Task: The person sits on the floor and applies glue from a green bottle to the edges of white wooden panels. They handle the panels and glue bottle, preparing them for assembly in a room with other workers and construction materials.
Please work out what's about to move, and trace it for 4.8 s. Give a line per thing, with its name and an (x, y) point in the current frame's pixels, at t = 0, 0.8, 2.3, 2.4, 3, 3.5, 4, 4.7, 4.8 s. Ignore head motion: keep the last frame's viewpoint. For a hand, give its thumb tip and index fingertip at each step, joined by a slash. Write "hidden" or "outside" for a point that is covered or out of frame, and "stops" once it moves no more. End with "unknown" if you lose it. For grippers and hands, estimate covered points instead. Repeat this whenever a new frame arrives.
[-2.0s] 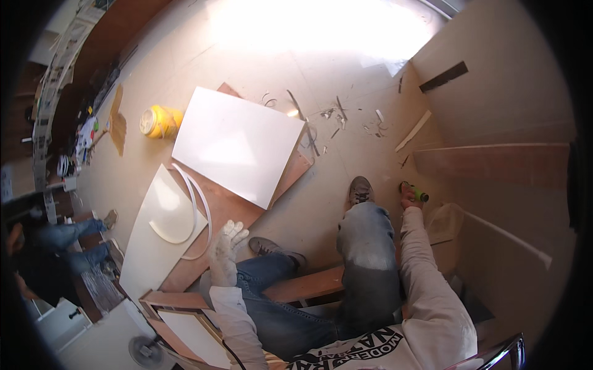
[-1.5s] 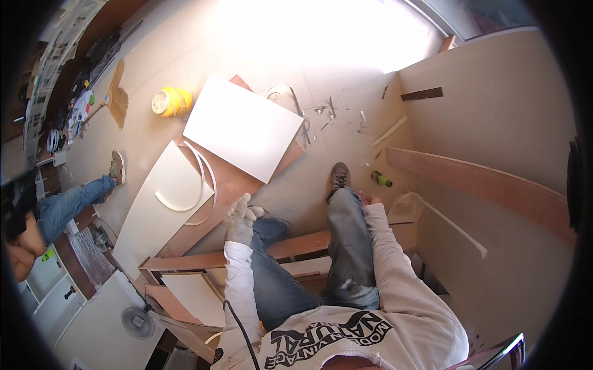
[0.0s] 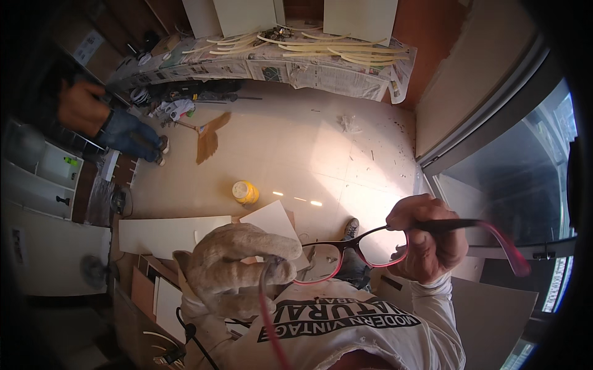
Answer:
red and black eyeglasses: (350, 246) (295, 108) (125, 102) (123, 105) (140, 64) (170, 44) (165, 43) (112, 110) (111, 108)
left hand: (278, 305)/(296, 281) (282, 127)/(275, 116) (114, 108)/(117, 112) (112, 111)/(116, 115) (115, 116)/(117, 117) (116, 128)/(119, 132) (111, 128)/(114, 130) (110, 108)/(114, 110) (109, 109)/(112, 111)
right hand: (410, 240)/(415, 212) (304, 119)/(294, 75) (127, 98)/(128, 103) (125, 100)/(127, 104) (143, 62)/(146, 62) (170, 44)/(174, 42) (165, 45)/(169, 44) (114, 108)/(113, 107) (113, 106)/(112, 105)

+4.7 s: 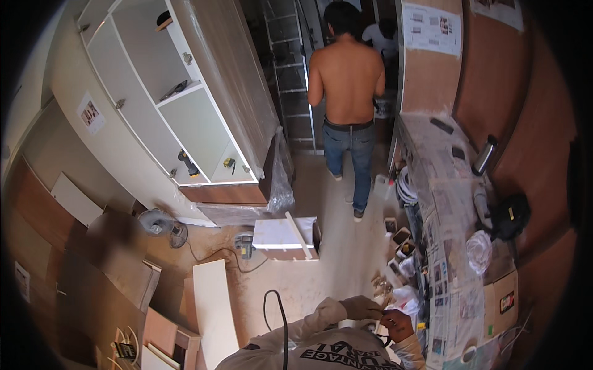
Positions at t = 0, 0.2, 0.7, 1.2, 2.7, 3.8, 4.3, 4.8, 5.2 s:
red and black eyeglasses: (379, 314) (383, 308) (367, 277) (349, 219) (237, 219) (183, 68) (195, 77) (185, 83) hidden
left hand: (380, 316)/(381, 312) (379, 308)/(380, 305) (360, 282)/(363, 275) (340, 228)/(346, 224) (244, 228)/(243, 227) (210, 251)/(208, 251) (197, 235)/(197, 234) (229, 219)/(231, 221) (294, 209)/(288, 216)
right hand: (382, 321)/(384, 319) (388, 315)/(390, 310) (375, 274)/(371, 267) (358, 220)/(355, 217) (252, 237)/(242, 230) (189, 71)/(193, 71) (199, 77)/(206, 72) (206, 127)/(214, 122) (362, 245)/(366, 244)

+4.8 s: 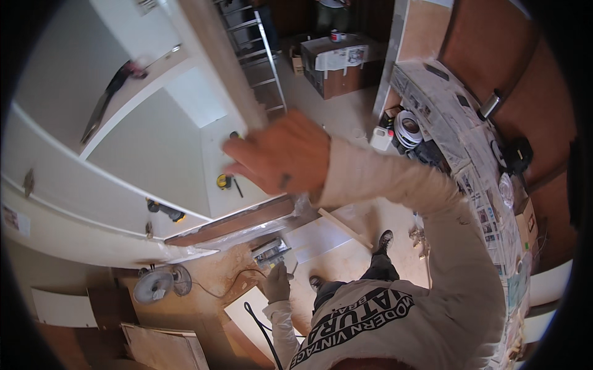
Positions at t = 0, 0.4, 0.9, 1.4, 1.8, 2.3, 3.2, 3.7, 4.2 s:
left hand: (285, 266)/(285, 264) (344, 210)/(336, 219) (412, 112)/(391, 102) (382, 64)/(365, 41) (356, 53)/(349, 39) (311, 35)/(302, 30) (278, 27)/(275, 26) (270, 23)/(267, 24) (268, 50)/(266, 54)
right hand: (240, 168)/(255, 148) (415, 217)/(415, 214) (443, 213)/(442, 216) (374, 63)/(366, 65) (347, 58)/(340, 58) (325, 31)/(321, 34) (285, 27)/(285, 30) (285, 19)/(285, 22) (307, 55)/(307, 57)

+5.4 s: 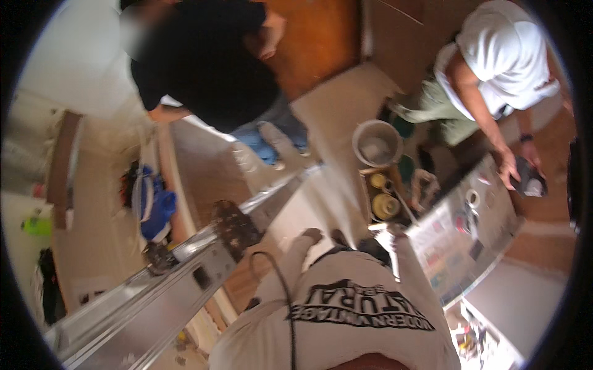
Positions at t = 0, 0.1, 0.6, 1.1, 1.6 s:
left hand: (315, 238)/(313, 235) (319, 231)/(317, 227) (347, 179)/(344, 178) (316, 175)/(314, 177) (307, 174)/(306, 176)
right hand: (396, 238)/(394, 240) (414, 243)/(410, 247) (422, 267)/(412, 269) (425, 219)/(420, 224) (436, 179)/(431, 183)

